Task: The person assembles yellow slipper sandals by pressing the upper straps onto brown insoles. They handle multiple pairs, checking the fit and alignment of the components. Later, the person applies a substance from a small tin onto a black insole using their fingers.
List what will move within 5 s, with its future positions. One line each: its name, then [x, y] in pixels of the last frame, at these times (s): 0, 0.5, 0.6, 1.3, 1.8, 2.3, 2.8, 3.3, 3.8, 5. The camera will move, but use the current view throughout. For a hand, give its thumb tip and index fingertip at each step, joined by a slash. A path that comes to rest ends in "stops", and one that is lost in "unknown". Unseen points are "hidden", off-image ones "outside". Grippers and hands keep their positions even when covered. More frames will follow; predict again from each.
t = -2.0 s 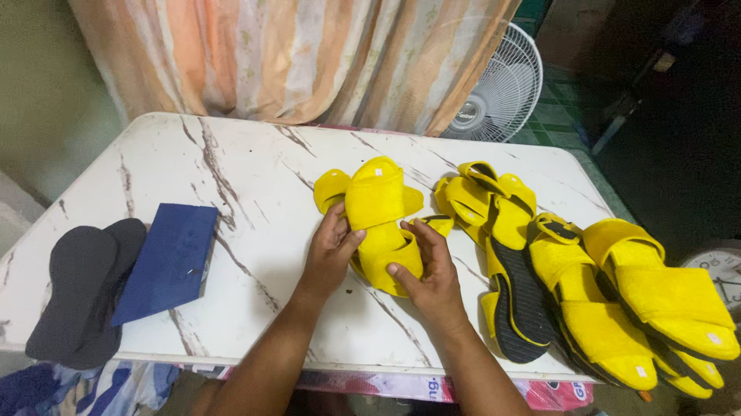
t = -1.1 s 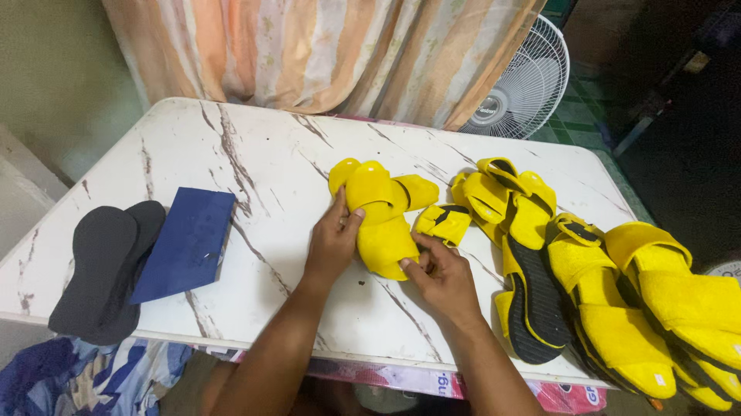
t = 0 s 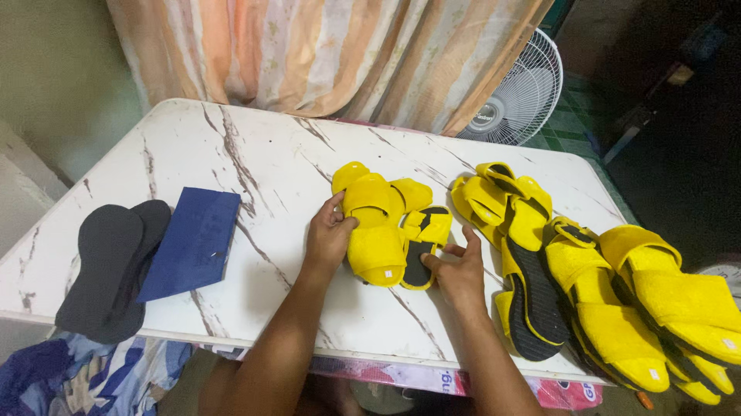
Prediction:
yellow slipper sandal: [374, 229] [365, 223] [365, 223] [357, 221] stops
yellow slipper sandal: [424, 243] [438, 233] [437, 223] [395, 214] [404, 217] stops
blue flat sheet: [193, 242] [193, 242] [193, 242] [193, 242] [193, 242] [193, 242] [194, 231] [267, 244] [298, 258] [458, 191]
left hand: [354, 221]/[344, 194] [344, 216]/[337, 190] [344, 216]/[335, 190] [335, 208]/[326, 190] [338, 203]/[336, 189] [346, 214]/[340, 217] [206, 268]/[201, 256] [203, 300]/[193, 273] [308, 296]/[267, 249] [431, 350]/[402, 276]
right hand: [425, 260]/[467, 230] [447, 255]/[466, 226] [445, 251]/[463, 226] [384, 241]/[390, 209] [432, 236]/[436, 212] [411, 246]/[419, 228] [218, 289]/[194, 245] [294, 289]/[271, 264] [322, 303]/[305, 277] [472, 224]/[483, 211]

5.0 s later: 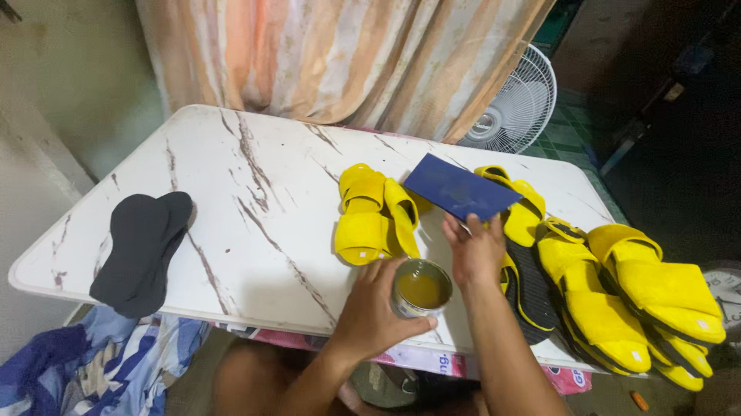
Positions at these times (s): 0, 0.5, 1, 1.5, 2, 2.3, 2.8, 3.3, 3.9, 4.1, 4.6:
yellow slipper sandal: [361, 215] [361, 215] [361, 215] [361, 215] [361, 215] [361, 215] [361, 215] [361, 215] [350, 210] [328, 216] [264, 225]
yellow slipper sandal: [402, 217] [402, 217] [402, 217] [402, 217] [402, 217] [402, 217] [402, 217] [402, 217] [411, 222] [391, 227] [326, 239]
yellow slipper sandal: [388, 229] [388, 229] [388, 229] [388, 229] [388, 229] [388, 229] [388, 229] [388, 229] [391, 188] [370, 191] [318, 203]
blue flat sheet: [459, 190] [457, 164] [473, 167] [441, 171] [314, 194] [257, 246] [240, 244] stops
small open tin of glue: [421, 289] [445, 287] [458, 275] [455, 273] [452, 271] [453, 271] [443, 266] [450, 264] [448, 264] [444, 264] [424, 259]
left hand: [433, 323]/[407, 258] [449, 318]/[430, 261] [462, 307]/[437, 254] [449, 296]/[436, 259] [453, 302]/[429, 252] [459, 303]/[432, 251] [443, 295]/[425, 254] [440, 267]/[431, 273] [415, 224]/[406, 209] [396, 231]/[387, 214] [341, 247]/[336, 224]
right hand: [471, 218]/[482, 206] [472, 196]/[471, 194] [468, 204]/[470, 191] [438, 212]/[444, 194] [316, 227]/[322, 213] [243, 275]/[235, 287] [454, 270]/[468, 244] [427, 284]/[472, 239] [428, 282]/[470, 242] [426, 282]/[468, 240] [409, 277]/[448, 234]

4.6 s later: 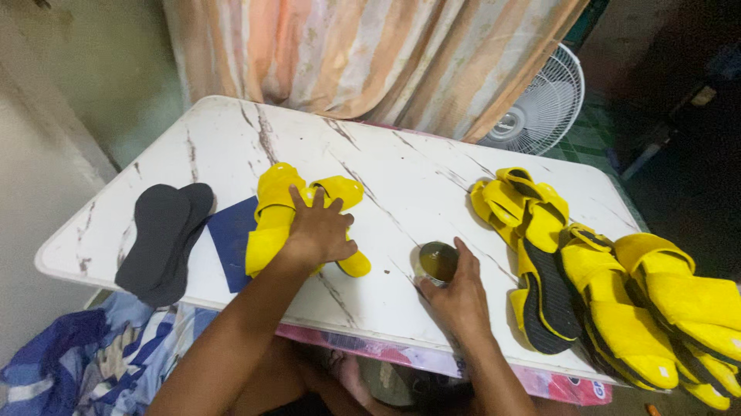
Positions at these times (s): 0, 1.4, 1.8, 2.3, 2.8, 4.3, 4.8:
yellow slipper sandal: [273, 220] [250, 223] stops
yellow slipper sandal: [336, 237] [311, 227] stops
yellow slipper sandal: [329, 200] [289, 230] stops
small open tin of glue: [437, 263] [420, 281] [420, 281] [420, 281] [437, 257] [416, 184] [395, 203]
stack of black insoles: [163, 243] [184, 238] [132, 237] [330, 161] [392, 224] [432, 271] [422, 267]
left hand: [351, 245]/[346, 221] [163, 241]/[144, 255] [126, 254]/[129, 259] [315, 198]/[309, 164] [378, 213]/[378, 219] [393, 293]/[414, 239] [380, 173]/[416, 199]
right hand: [419, 280]/[462, 237] [197, 255]/[205, 244] [142, 264]/[159, 238] [316, 234]/[343, 190] [425, 269]/[449, 239] [403, 216]/[421, 178] [402, 257]/[393, 195]

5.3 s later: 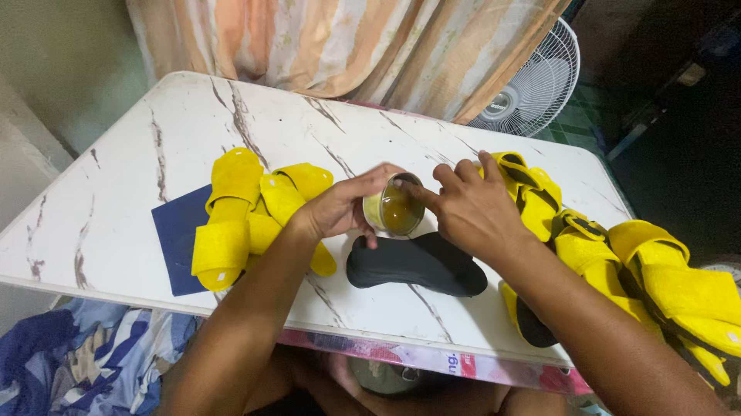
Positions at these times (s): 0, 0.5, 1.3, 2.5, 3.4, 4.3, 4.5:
small open tin of glue: [395, 206] [395, 184] [404, 188] [428, 201] [424, 212] [377, 200] [377, 200]
left hand: [381, 176]/[406, 184] [394, 219]/[400, 147] [419, 220]/[393, 157] [431, 232]/[415, 170] [412, 243]/[427, 180] [383, 211]/[365, 165] [379, 250]/[379, 216]
right hand: [440, 205]/[404, 184] [433, 219]/[413, 202] [470, 230]/[489, 181] [449, 277]/[452, 237] [470, 249]/[460, 210] [443, 313]/[436, 241] [451, 307]/[438, 240]

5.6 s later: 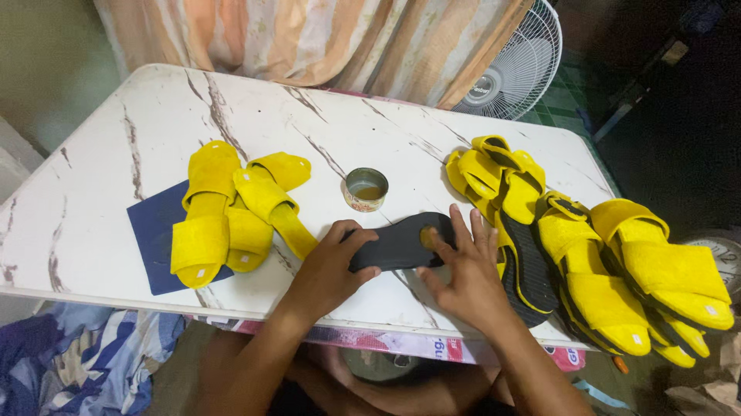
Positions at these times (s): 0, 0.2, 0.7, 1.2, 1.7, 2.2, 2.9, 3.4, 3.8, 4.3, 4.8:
left hand: [377, 274]/[374, 237] [378, 272]/[373, 238] [378, 269]/[370, 230] [379, 271]/[360, 223] [379, 271]/[359, 223] [379, 270]/[356, 220] [328, 248]/[324, 199] [370, 273]/[345, 207] [375, 275]/[356, 213] stops
right hand: [422, 274]/[431, 236] [454, 253]/[443, 222] [427, 256]/[444, 222] [431, 242]/[445, 207] [396, 262]/[415, 218] [406, 255]/[419, 213] [342, 273]/[349, 234] [396, 258]/[405, 190] [410, 273]/[435, 206] [432, 261]/[441, 234] [392, 292]/[400, 255]

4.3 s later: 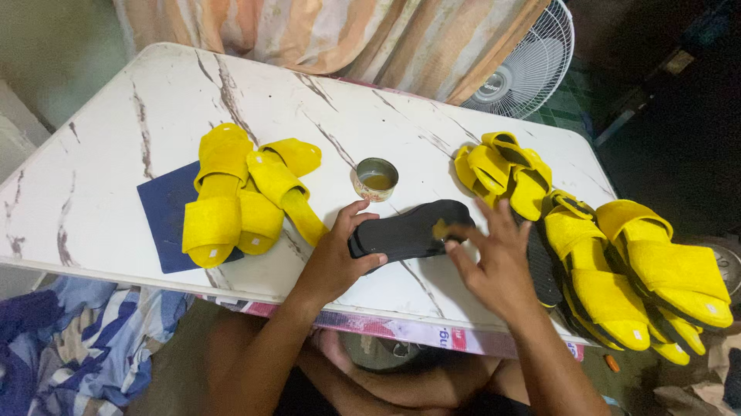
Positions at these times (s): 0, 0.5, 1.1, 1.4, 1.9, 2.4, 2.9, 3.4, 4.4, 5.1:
right hand: [442, 252]/[451, 227] [401, 281]/[410, 245] [423, 253]/[420, 224] [469, 234]/[460, 209] [450, 237]/[453, 204] [453, 235]/[450, 204] [468, 247]/[459, 222] [453, 221]/[442, 203] [434, 264]/[441, 226] [403, 271]/[424, 227]

